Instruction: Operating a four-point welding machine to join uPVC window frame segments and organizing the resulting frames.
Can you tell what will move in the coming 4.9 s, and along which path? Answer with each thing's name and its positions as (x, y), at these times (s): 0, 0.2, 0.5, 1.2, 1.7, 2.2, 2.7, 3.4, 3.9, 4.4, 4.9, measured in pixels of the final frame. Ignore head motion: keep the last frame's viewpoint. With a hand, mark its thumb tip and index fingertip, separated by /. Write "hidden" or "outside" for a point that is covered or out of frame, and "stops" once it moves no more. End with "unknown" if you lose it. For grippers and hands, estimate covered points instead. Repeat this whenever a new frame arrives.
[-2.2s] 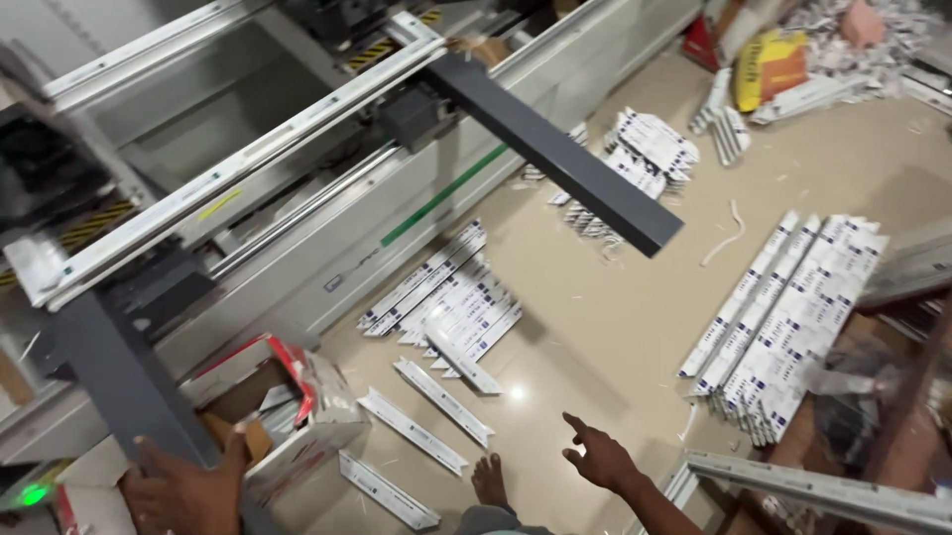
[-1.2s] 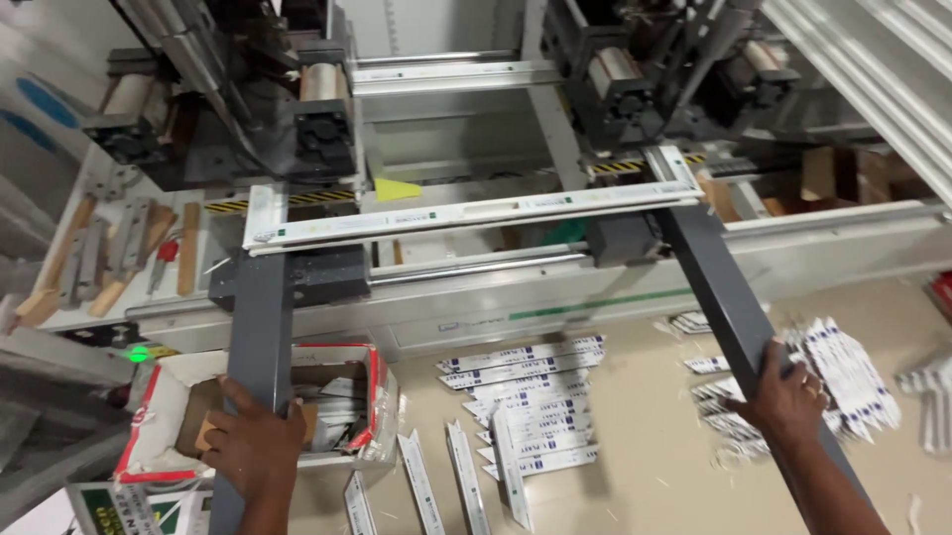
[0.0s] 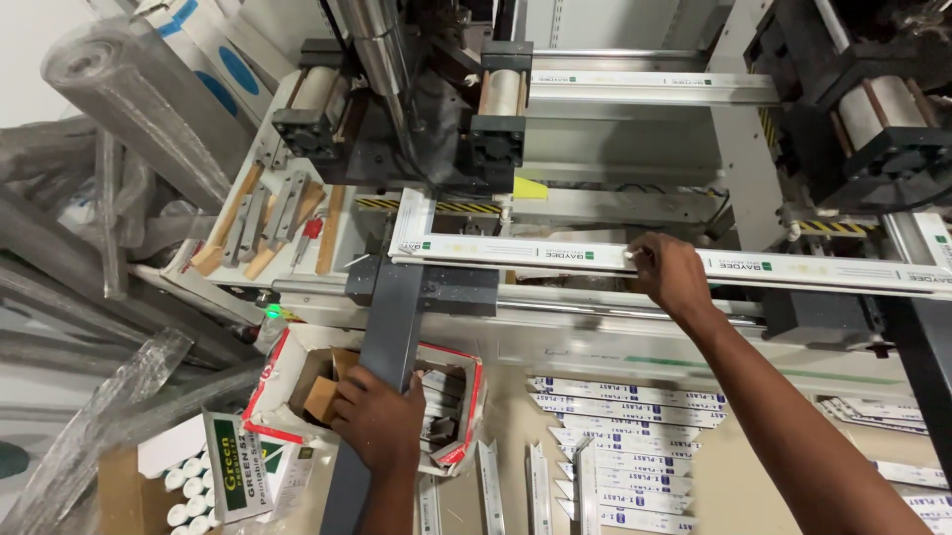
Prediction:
right hand: (640, 259)/(634, 247) (651, 248)/(634, 232) (643, 269)/(630, 246) (637, 273)/(624, 240) (639, 270)/(630, 250) (643, 267)/(637, 257) (639, 271)/(641, 254) (651, 262)/(648, 255) (649, 254)/(635, 248) (663, 253)/(647, 252) (705, 255)/(696, 243)

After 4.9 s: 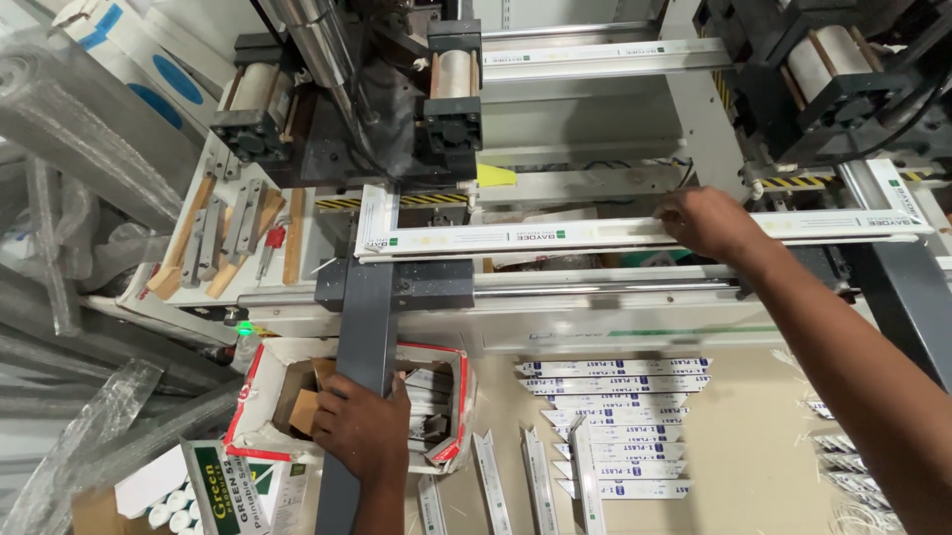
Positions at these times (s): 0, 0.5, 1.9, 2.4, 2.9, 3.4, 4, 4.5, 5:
left hand: (399, 378)/(331, 390) (398, 379)/(334, 392) (397, 375)/(330, 385) (401, 377)/(333, 382) (408, 366)/(328, 368) (408, 374)/(337, 377) (414, 375)/(337, 367) (386, 267)/(372, 233) (378, 267)/(383, 259)
right hand: (667, 224)/(657, 213) (662, 218)/(647, 204) (647, 217)/(651, 218) (623, 231)/(645, 225) (649, 234)/(687, 206) (641, 249)/(673, 228) (632, 289)/(649, 224) (629, 296)/(653, 212) (631, 298)/(656, 215)

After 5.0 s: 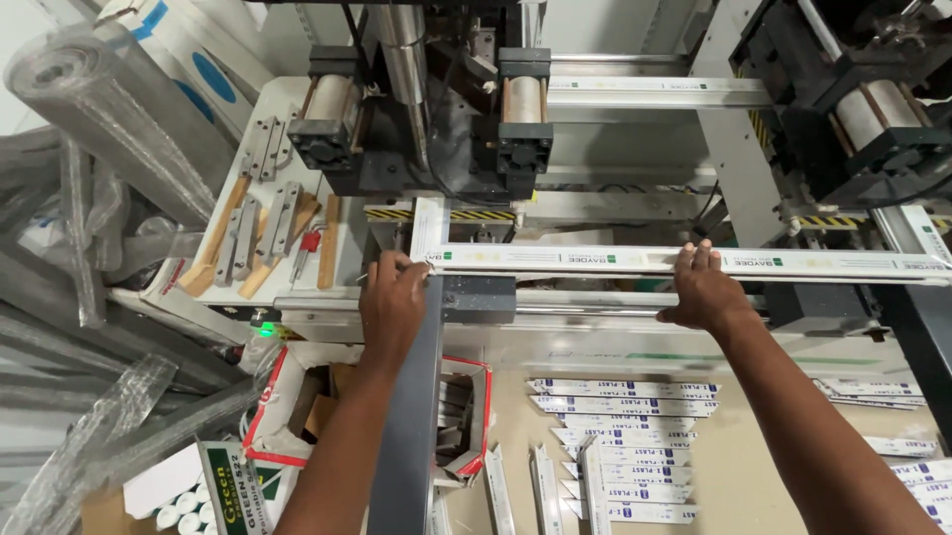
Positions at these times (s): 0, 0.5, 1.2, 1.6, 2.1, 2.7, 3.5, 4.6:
left hand: (418, 275)/(424, 267) (386, 279)/(383, 275) (441, 249)/(411, 255) (425, 253)/(414, 261) (415, 266)/(407, 263) (406, 266)/(404, 266) (420, 250)/(406, 265) (431, 250)/(405, 247)

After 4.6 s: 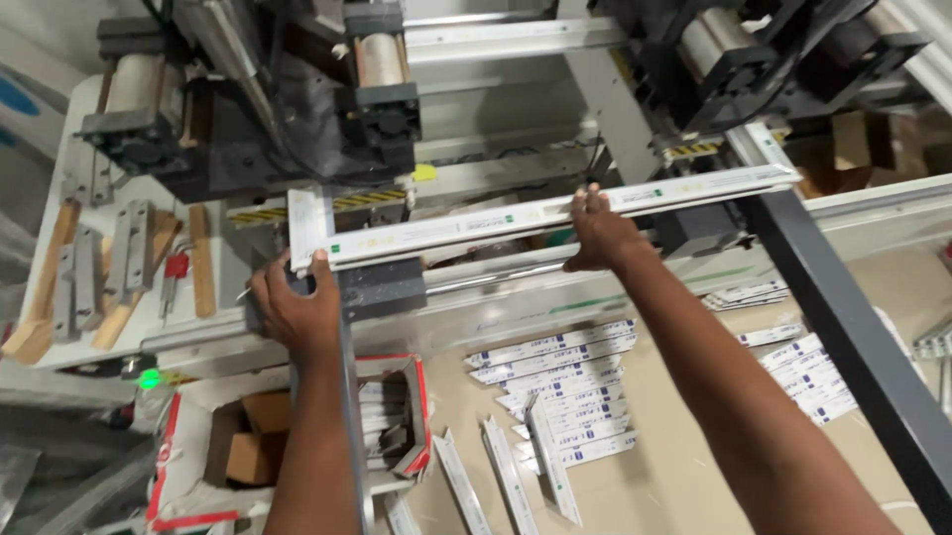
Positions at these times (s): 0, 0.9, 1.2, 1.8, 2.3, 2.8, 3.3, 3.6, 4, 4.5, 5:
left hand: (320, 256)/(291, 258) (354, 267)/(292, 262) (353, 267)/(291, 262) (353, 266)/(290, 267) (351, 264)/(286, 271) (350, 263)/(272, 269) (355, 264)/(295, 275) (355, 266)/(294, 279) (356, 264)/(282, 267) (390, 286)/(357, 277) (415, 307)/(391, 270)
right hand: (568, 272)/(581, 190) (567, 272)/(580, 193) (565, 272)/(580, 193) (565, 272)/(580, 193) (564, 271)/(581, 191) (563, 271)/(583, 190) (566, 272)/(587, 192) (567, 270)/(586, 191) (585, 251)/(582, 196) stops

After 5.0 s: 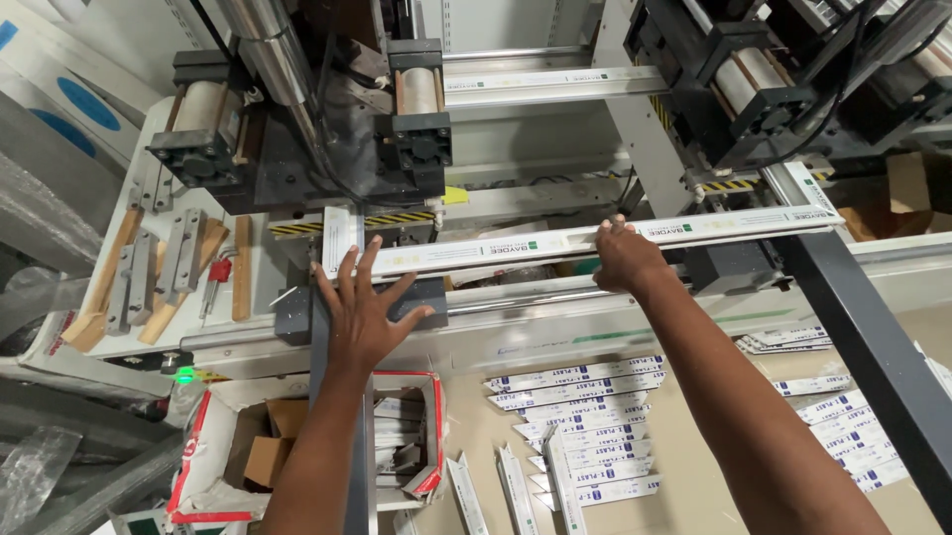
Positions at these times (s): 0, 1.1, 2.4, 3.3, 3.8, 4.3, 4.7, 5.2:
left hand: (433, 317)/(413, 280) (399, 286)/(376, 293) (432, 342)/(411, 266) (428, 320)/(416, 267) (391, 281)/(375, 265) (382, 277)/(384, 273) (377, 279)/(386, 265) (389, 284)/(412, 260)

